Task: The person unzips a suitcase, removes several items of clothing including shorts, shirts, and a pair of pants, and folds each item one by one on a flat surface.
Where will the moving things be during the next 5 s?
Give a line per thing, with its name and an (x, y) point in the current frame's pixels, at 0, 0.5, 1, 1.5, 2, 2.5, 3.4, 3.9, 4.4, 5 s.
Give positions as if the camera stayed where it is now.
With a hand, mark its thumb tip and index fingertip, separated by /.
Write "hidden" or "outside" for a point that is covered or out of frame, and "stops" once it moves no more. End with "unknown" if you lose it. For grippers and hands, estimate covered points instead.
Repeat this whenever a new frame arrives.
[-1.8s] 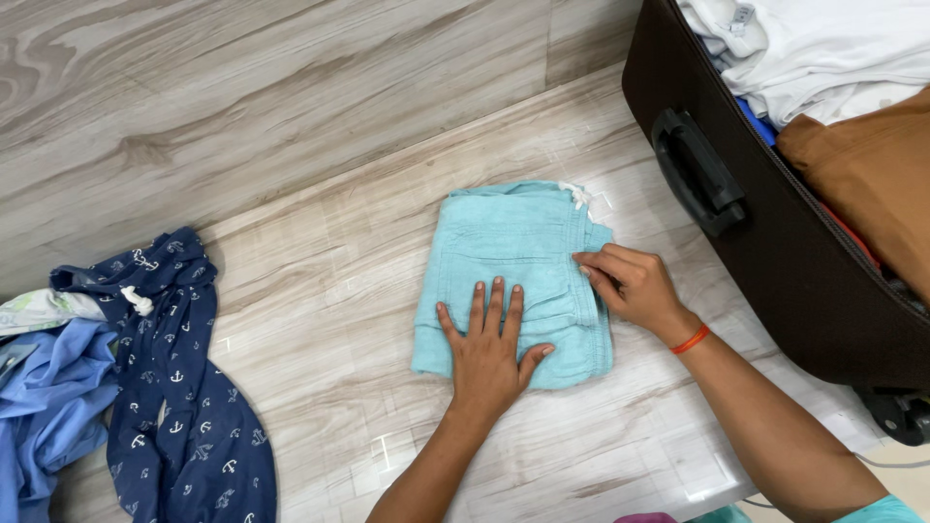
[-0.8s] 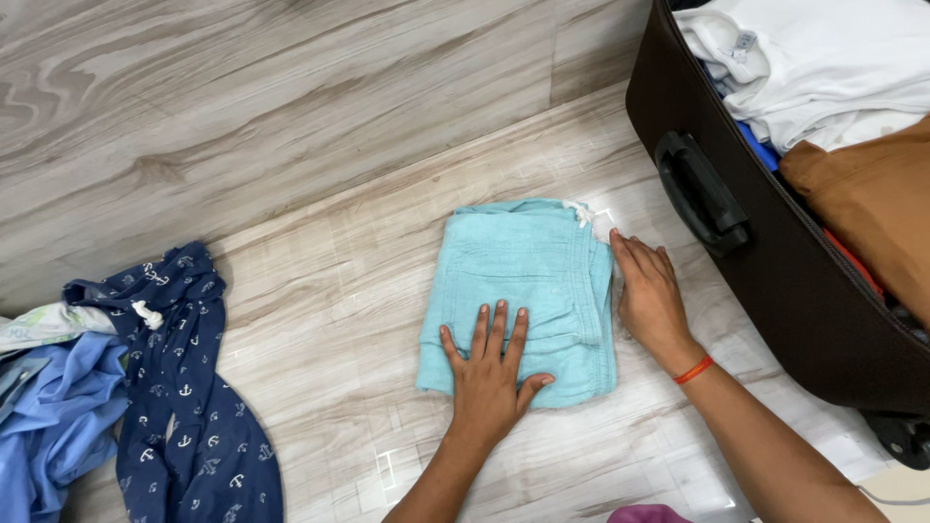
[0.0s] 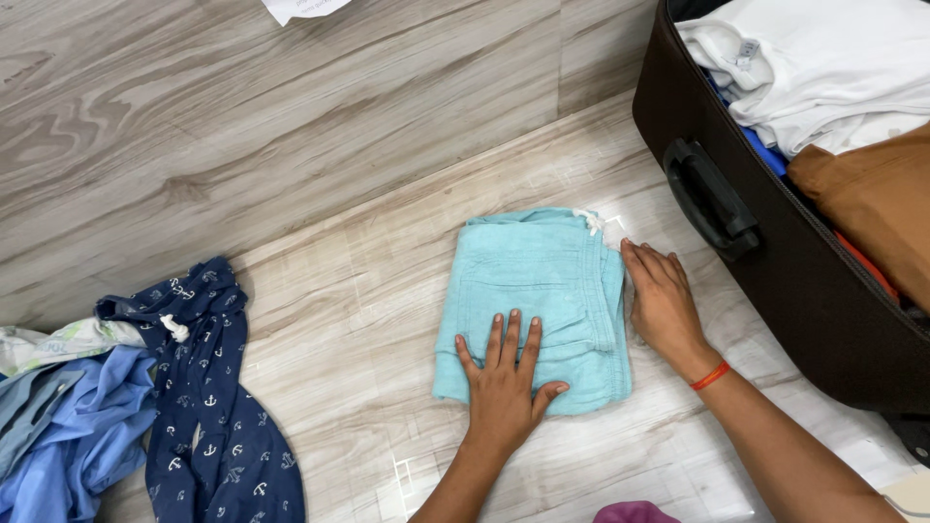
turquoise drawstring pants: (535, 305) (535, 305) (538, 300) (539, 300) (528, 305) (502, 305) (487, 337) (495, 333) (472, 345) (471, 327)
left hand: (568, 381)/(536, 321) (568, 378)/(536, 319) (609, 379)/(549, 305) (590, 311)/(566, 245) (411, 275)/(411, 246) (460, 327)/(435, 281) (407, 364)/(348, 325) (299, 387)/(257, 379) (244, 421)/(221, 425) (250, 290)/(207, 257)
right hand: (644, 282)/(625, 242) (628, 281)/(619, 239) (618, 277)/(605, 241) (606, 283)/(606, 229) (632, 275)/(615, 248) (569, 340)/(550, 287) (578, 310)/(540, 277) (636, 316)/(626, 272) (671, 379)/(658, 363) (636, 193)/(635, 175)

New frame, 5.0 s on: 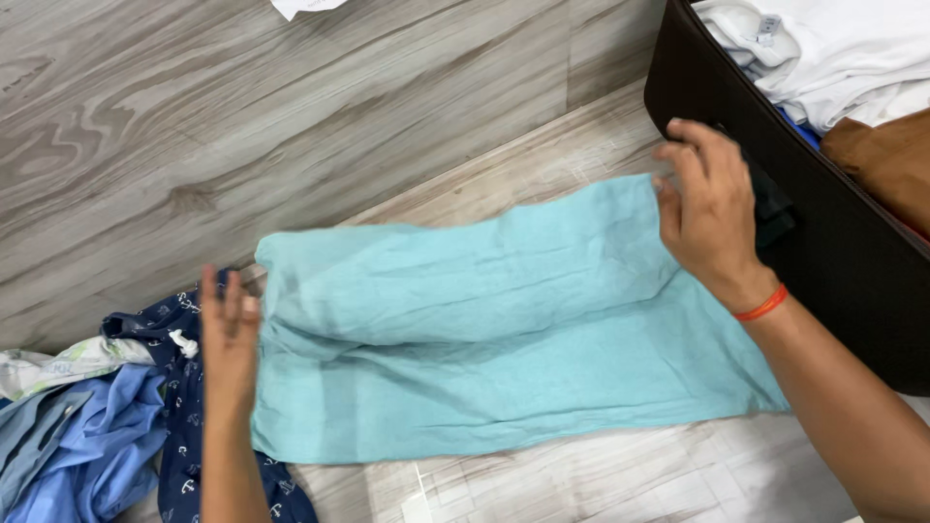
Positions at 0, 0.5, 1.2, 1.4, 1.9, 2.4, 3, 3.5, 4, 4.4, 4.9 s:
turquoise drawstring pants: (487, 331) (491, 315) (544, 284) (528, 299) (476, 198) (428, 323) (487, 271) (481, 305) (240, 390) (157, 491) (194, 454)
left hand: (252, 303)/(205, 270) (324, 358)/(283, 331) (303, 343)/(245, 317) (303, 348)/(241, 296) (208, 276)/(186, 266) (250, 437)/(236, 412) (216, 388)/(218, 380) (349, 350)/(320, 336) (128, 294)/(102, 294) (225, 341)/(197, 317) (212, 398)/(177, 371)
right hand: (655, 184)/(654, 164) (612, 283)/(609, 229) (621, 301)/(621, 227) (634, 294)/(629, 226) (716, 178)/(706, 152) (704, 301)/(714, 278) (615, 321)/(605, 269) (632, 356)/(607, 303) (511, 421)/(470, 380) outside outside

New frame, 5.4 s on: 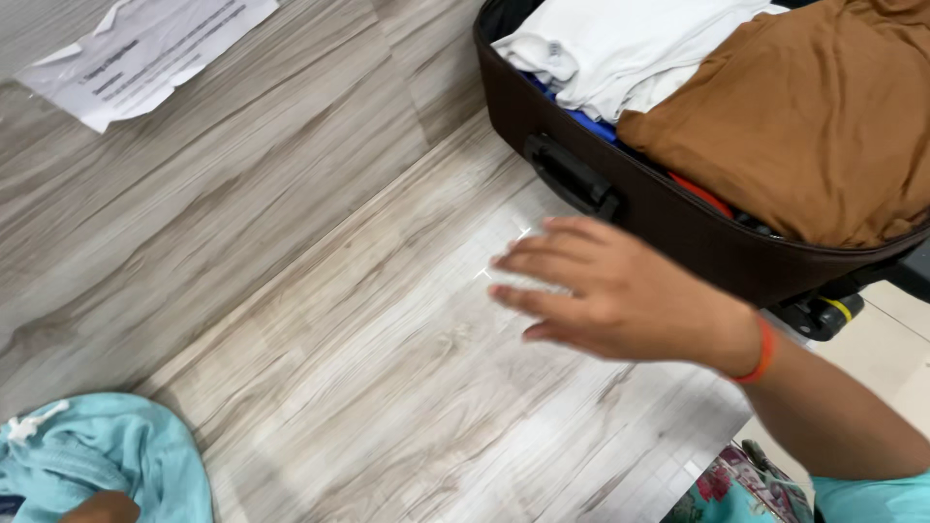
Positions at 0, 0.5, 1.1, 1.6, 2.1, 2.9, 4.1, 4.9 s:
plain white T-shirt: (618, 41) (618, 41) outside (665, 35) (391, 203) (412, 357) (407, 360) (458, 389)
white long-sleeve printed shirt: hidden (620, 83) (620, 83) outside (587, 124) (512, 261) (548, 57) (604, 73)
left hand: (157, 468)/(118, 462) (578, 95)/(537, 44) (568, 50)/(579, 27) (539, 4)/outside (211, 201)/(231, 152) (467, 416)/(441, 377) (484, 424)/(485, 364) (449, 413)/(423, 364)
right hand: (528, 346)/(499, 294) (731, 183)/(738, 123) (732, 182)/(739, 126) (713, 153)/(791, 28) (505, 214)/(483, 163) (497, 425)/(472, 417) outside (516, 158)/(502, 144)

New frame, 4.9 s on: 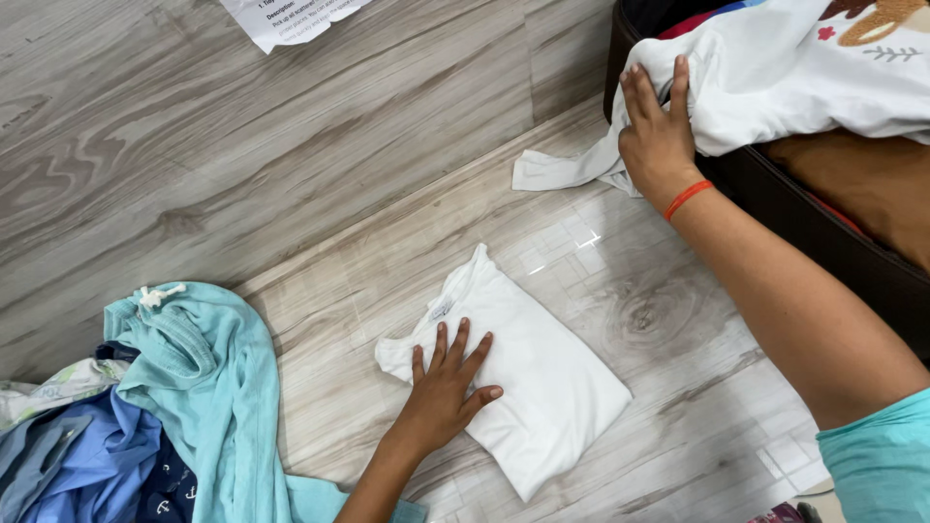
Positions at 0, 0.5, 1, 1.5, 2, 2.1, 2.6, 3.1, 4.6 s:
plain white T-shirt: (516, 370) (517, 362) (513, 364) (508, 368) (491, 361) (490, 357) (503, 341) (418, 312) (468, 282)
white long-sleeve printed shirt: (777, 80) (741, 79) (686, 78) stops
left hand: (502, 390)/(487, 335) (495, 372)/(474, 320) (452, 336)/(436, 304) (391, 322)/(381, 324) (390, 341)/(387, 318) (402, 362)/(398, 329) (428, 341)/(414, 328) (251, 342)/(246, 341) (498, 391)/(487, 368)

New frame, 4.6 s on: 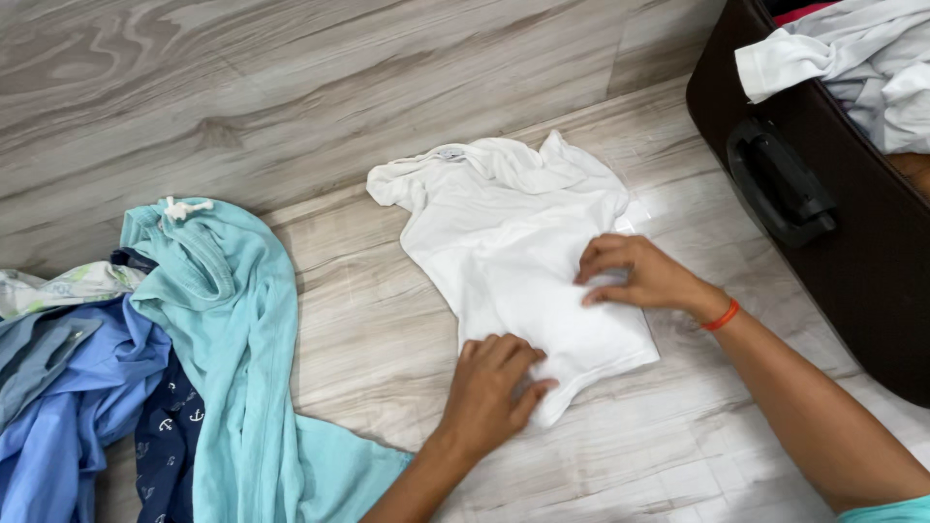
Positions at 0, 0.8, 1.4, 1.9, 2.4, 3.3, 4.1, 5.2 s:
plain white T-shirt: (520, 261) (519, 259) (518, 265) (517, 264) (521, 263) (528, 268) (517, 252) (517, 285)
left hand: (544, 377)/(534, 352) (527, 359)/(527, 370) (547, 383)/(542, 392) (530, 369)/(524, 374) (563, 421)/(564, 424) (452, 327)/(457, 306) (512, 298)/(508, 304) (494, 297)/(492, 288)
right hand: (583, 302)/(579, 282) (557, 375)/(566, 365) (564, 386)/(569, 368) (585, 356)/(571, 359) (629, 269)/(610, 262) (652, 223)/(646, 219) (573, 325)/(577, 305) (598, 281)/(587, 277)

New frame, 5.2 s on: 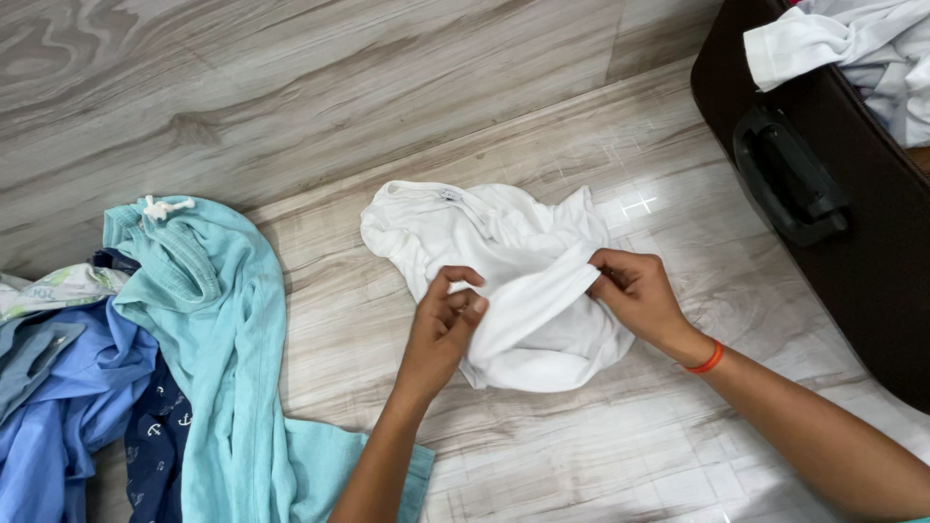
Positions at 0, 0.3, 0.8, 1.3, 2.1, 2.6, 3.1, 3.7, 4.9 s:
plain white T-shirt: (506, 283) (503, 277) (512, 275) (524, 313) (542, 304) (563, 305) (529, 334) (533, 342) (509, 328)
left hand: (480, 297)/(479, 287) (534, 323)/(506, 296) (447, 286)/(447, 290) (465, 286)/(476, 295) (528, 341)/(542, 342) (603, 448)/(620, 378) (453, 287)/(441, 269) (505, 316)/(514, 333) (419, 301)/(437, 304)
right hand: (589, 280)/(578, 276) (591, 271)/(576, 283) (633, 228)/(624, 253) (579, 286)/(601, 261) (584, 275)/(596, 258) (566, 321)/(562, 297) (612, 274)/(580, 258) (582, 340)/(554, 280) (590, 299)/(567, 294)

